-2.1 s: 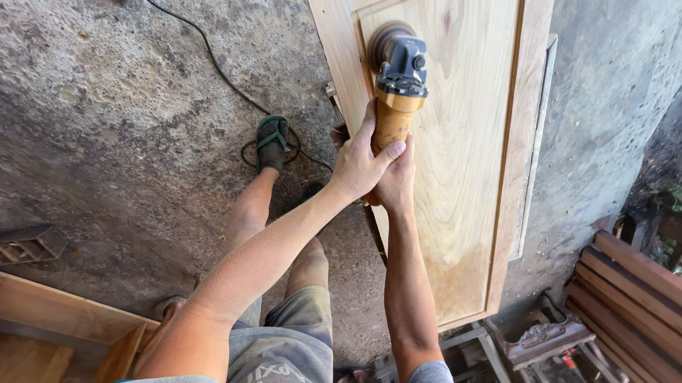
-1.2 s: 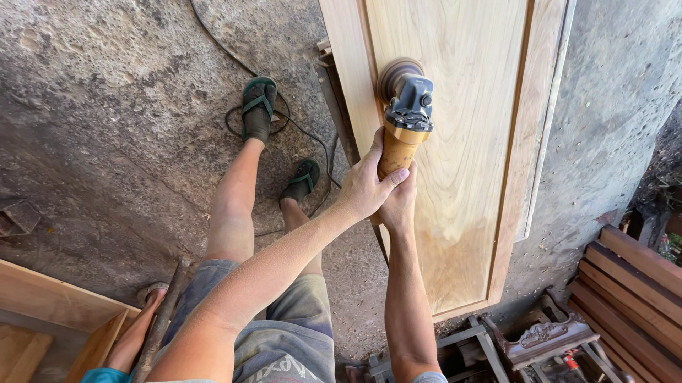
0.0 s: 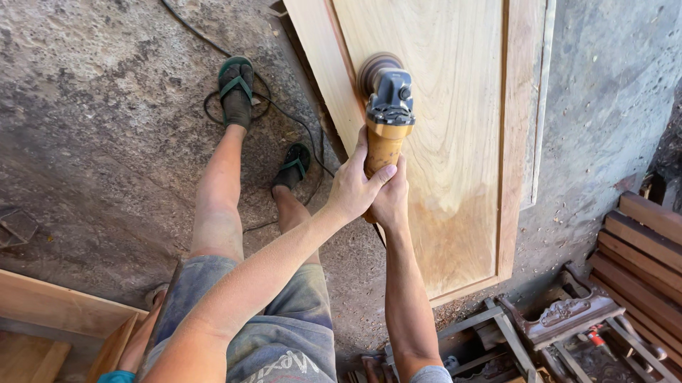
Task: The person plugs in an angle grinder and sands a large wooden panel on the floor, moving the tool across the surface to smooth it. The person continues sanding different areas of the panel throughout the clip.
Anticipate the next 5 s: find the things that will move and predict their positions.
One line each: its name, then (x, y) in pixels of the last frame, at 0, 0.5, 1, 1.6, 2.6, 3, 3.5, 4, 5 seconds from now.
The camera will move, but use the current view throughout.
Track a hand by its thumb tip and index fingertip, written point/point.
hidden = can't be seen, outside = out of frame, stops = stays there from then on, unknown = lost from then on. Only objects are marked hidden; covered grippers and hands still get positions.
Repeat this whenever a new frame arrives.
yellow angle grinder: (387, 128) (396, 175) (395, 157) (387, 149) (399, 213) (386, 192) (399, 237) (376, 189) outside
left hand: (396, 167)/(364, 120) (402, 210)/(376, 166) (400, 194)/(375, 147) (394, 187)/(366, 142) (402, 243)/(387, 201) (393, 226)/(371, 183) (398, 264)/(386, 223) (375, 224)/(362, 178) outside
right hand: (361, 168)/(384, 150) (370, 206)/(390, 192) (367, 191)/(388, 176) (362, 184)/(385, 166) (377, 234)/(394, 220) (365, 220)/(385, 203) (374, 252)/(389, 243) (349, 213)/(368, 202) outside

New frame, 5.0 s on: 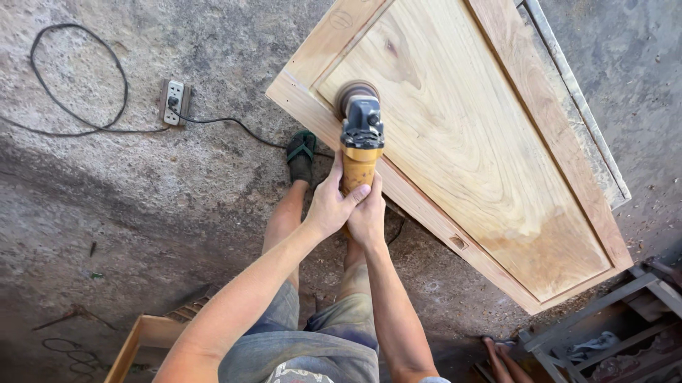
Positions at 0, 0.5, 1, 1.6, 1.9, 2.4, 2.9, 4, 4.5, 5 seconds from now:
yellow angle grinder: (361, 152) (405, 158) (399, 131) (420, 134) (410, 125) (447, 195) (476, 257) (428, 151) (392, 133) (410, 156)
left hand: (369, 186)/(340, 143) (399, 192)/(383, 148) (398, 167)/(385, 134) (417, 168)/(401, 121) (409, 170)/(392, 116) (404, 282)/(409, 229) (467, 309)/(458, 254) (427, 189)/(408, 138) (398, 169)/(369, 125) (402, 190)/(381, 146)
right hand: (338, 186)/(364, 163) (372, 184)/(391, 168) (377, 166)/(385, 156) (385, 163)/(396, 147) (384, 161)/(396, 155) (404, 214)/(419, 199) (438, 281)/(453, 261) (399, 181)/(419, 166) (371, 167)/(393, 146) (378, 184)/(397, 167)

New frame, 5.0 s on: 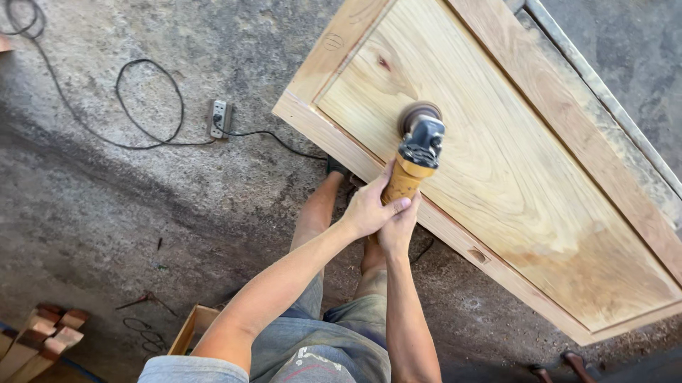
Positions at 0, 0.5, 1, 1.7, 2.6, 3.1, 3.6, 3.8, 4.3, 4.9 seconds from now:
yellow angle grinder: (413, 167) (400, 184) (461, 192) (456, 155) (544, 273) (614, 356) outside outside outside outside
left hand: (404, 200)/(386, 157) (409, 221)/(394, 187) (456, 225)/(440, 176) (464, 195)/(449, 153) (537, 301)/(533, 266) (549, 213)/(590, 200) (550, 319)/(566, 317) (574, 334)/(597, 337) (609, 313)/(616, 311) (570, 288)/(612, 268)
right hand: (380, 194)/(401, 178) (387, 215)/(407, 197) (433, 214)/(448, 203) (435, 186)/(462, 173) (520, 292)/(538, 282) (569, 352)/(586, 349) outside outside outside outside

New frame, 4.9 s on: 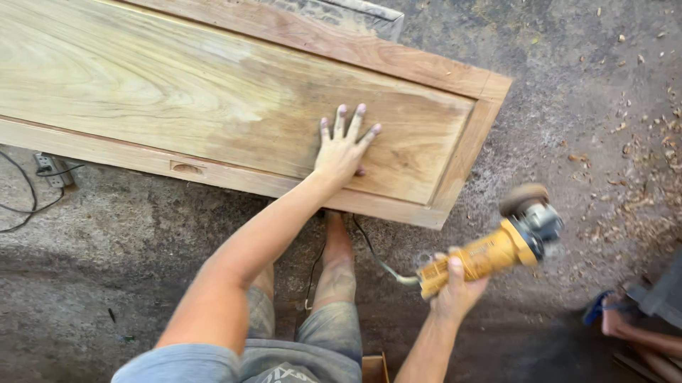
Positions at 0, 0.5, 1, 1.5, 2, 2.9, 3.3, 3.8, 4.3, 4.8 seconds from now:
yellow angle grinder: (505, 247) (304, 146) (261, 128) (226, 108) (252, 105) (267, 119) (170, 87) (296, 113) (273, 107) (309, 124)
left hand: (363, 170)/(381, 124) (304, 182)/(290, 146) (255, 158)/(241, 128) (226, 137)/(221, 115) (251, 137)/(239, 111) (259, 150)/(243, 120) (179, 119)/(173, 97) (293, 144)/(278, 115) (279, 138)/(265, 116) (315, 152)/(298, 126)
right hand: (451, 259)/(480, 248) (289, 187)/(314, 162) (248, 169)/(272, 144) (219, 152)/(248, 124) (242, 151)/(268, 126) (258, 162)/(285, 140) (172, 133)/(197, 103) (277, 150)/(304, 130) (263, 149)/(292, 123) (298, 161)/(325, 138)

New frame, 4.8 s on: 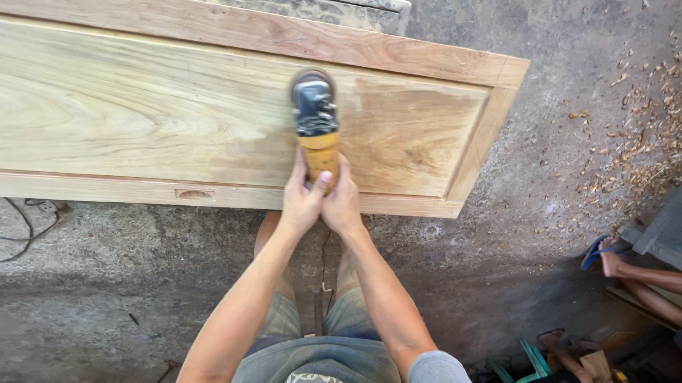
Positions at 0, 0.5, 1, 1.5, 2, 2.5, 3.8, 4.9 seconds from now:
yellow angle grinder: (319, 139) (391, 141) (370, 145) (419, 154) (451, 149) (455, 148) (391, 147) (394, 141)
left hand: (332, 172)/(306, 140) (399, 174)/(370, 138) (389, 178)/(360, 144) (435, 185)/(403, 152) (458, 181)/(430, 145) (466, 182)/(437, 142) (414, 182)/(383, 148) (405, 176)/(375, 143)
right hand: (312, 179)/(337, 149) (369, 179)/(394, 157) (366, 182)/(387, 156) (405, 189)/(429, 165) (425, 183)/(449, 166) (421, 182)/(446, 167) (384, 184)/(404, 160) (379, 181)/(401, 156)

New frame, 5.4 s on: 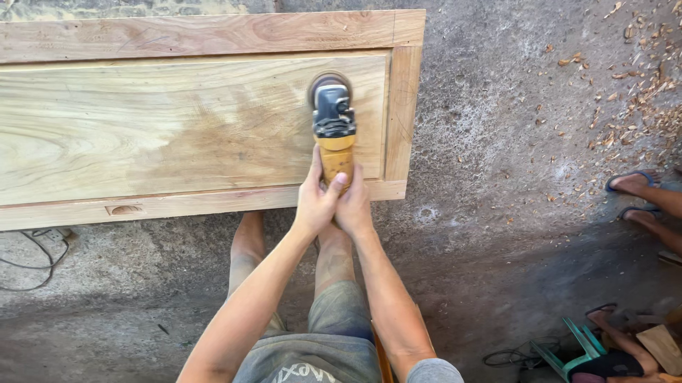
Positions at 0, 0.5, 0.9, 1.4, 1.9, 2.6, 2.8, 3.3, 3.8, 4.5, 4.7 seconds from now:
yellow angle grinder: (336, 141) (315, 134) (321, 139) (332, 143) (334, 144) (335, 156) (334, 168) (332, 181) (336, 187) (330, 178) (325, 177)
left hand: (350, 175)/(322, 141) (321, 175)/(304, 133) (307, 175)/(301, 128) (315, 169)/(315, 121) (316, 176)/(316, 128) (318, 186)/(320, 140) (316, 198)/(319, 153) (315, 210)/(318, 165) (319, 216)/(324, 170) (314, 209)/(317, 163) (308, 206)/(309, 161)
right hand: (330, 180)/(352, 157) (293, 173)/(321, 158) (278, 163)/(313, 159) (288, 152)/(321, 152) (290, 159)/(322, 161) (291, 168)/(322, 171) (290, 180)/(321, 184) (288, 190)/(318, 193) (292, 194)/(321, 198) (289, 191)/(318, 192) (286, 192)/(316, 191)

